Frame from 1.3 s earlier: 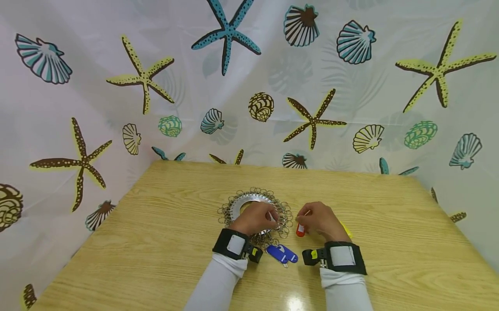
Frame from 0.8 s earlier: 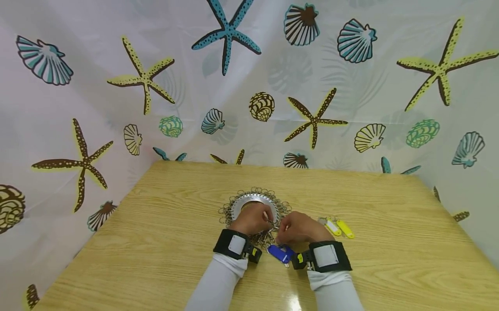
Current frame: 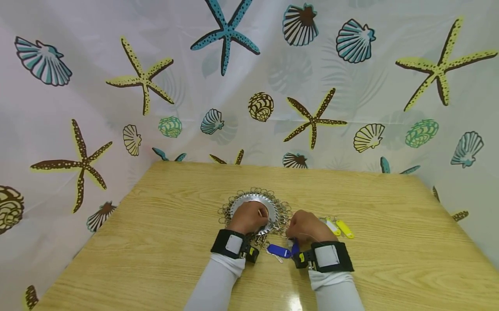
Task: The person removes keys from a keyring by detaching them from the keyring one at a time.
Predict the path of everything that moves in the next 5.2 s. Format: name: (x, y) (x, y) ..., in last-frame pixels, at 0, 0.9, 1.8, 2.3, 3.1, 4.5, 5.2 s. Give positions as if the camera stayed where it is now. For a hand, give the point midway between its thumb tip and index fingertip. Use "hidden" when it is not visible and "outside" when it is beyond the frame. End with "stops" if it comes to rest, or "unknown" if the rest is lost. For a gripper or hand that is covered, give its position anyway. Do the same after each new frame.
key with blue tag: (296, 247) (277, 231) (293, 228) (293, 227) (291, 225) stops
left hand: (268, 217) (275, 214) (279, 220) (278, 220) (281, 216) stops
right hand: (290, 233) (283, 212) stops

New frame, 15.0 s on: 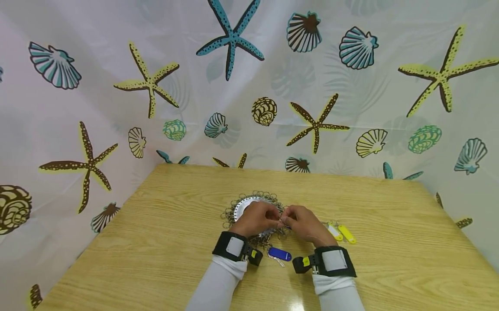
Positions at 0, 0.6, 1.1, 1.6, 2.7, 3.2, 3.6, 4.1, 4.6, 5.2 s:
round metal keyring disc with wire clips: (257, 218) (257, 218) (257, 218) (257, 217) (257, 218) (258, 217) (257, 217) (256, 217) (256, 207) (255, 207)
left hand: (282, 220) (283, 218) (281, 218) (282, 220) (277, 221) (265, 228) (261, 226) (258, 225) (263, 227) (269, 209)
right hand: (283, 215) (283, 214) (283, 214) (288, 211) (302, 215) (286, 220) (279, 218) (277, 225) (278, 212) (277, 231)

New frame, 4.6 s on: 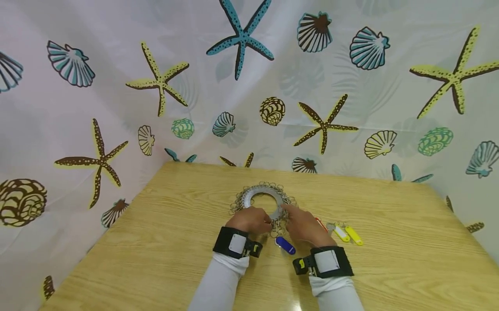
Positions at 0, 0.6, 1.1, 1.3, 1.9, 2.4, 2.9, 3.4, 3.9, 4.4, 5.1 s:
key with blue tag: (285, 245) (288, 244) (290, 226) (289, 223) (288, 225) (286, 225) (286, 225) (287, 224) (287, 225) (289, 223) (290, 227)
left hand: (270, 226) (276, 209) (282, 202) (283, 210) (283, 216) stops
right hand: (285, 212) (284, 231) (288, 213) (286, 211) (283, 210) (285, 209) stops

